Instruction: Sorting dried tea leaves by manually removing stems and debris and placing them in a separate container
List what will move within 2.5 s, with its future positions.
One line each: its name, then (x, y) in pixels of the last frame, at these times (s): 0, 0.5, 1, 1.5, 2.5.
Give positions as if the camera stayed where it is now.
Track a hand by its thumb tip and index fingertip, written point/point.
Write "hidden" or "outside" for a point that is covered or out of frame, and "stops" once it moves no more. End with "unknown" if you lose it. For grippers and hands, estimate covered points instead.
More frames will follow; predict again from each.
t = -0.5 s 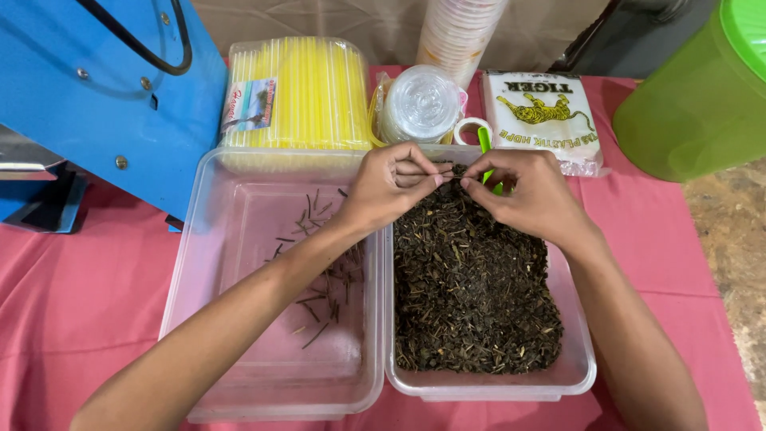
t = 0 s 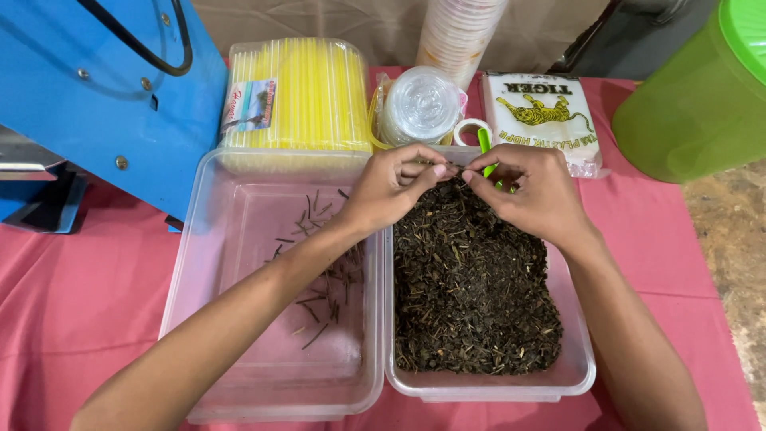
right hand: (468, 176)/(466, 169) (455, 198)/(451, 185) (481, 194)/(474, 191) (439, 257)/(422, 243) (471, 225)/(465, 217)

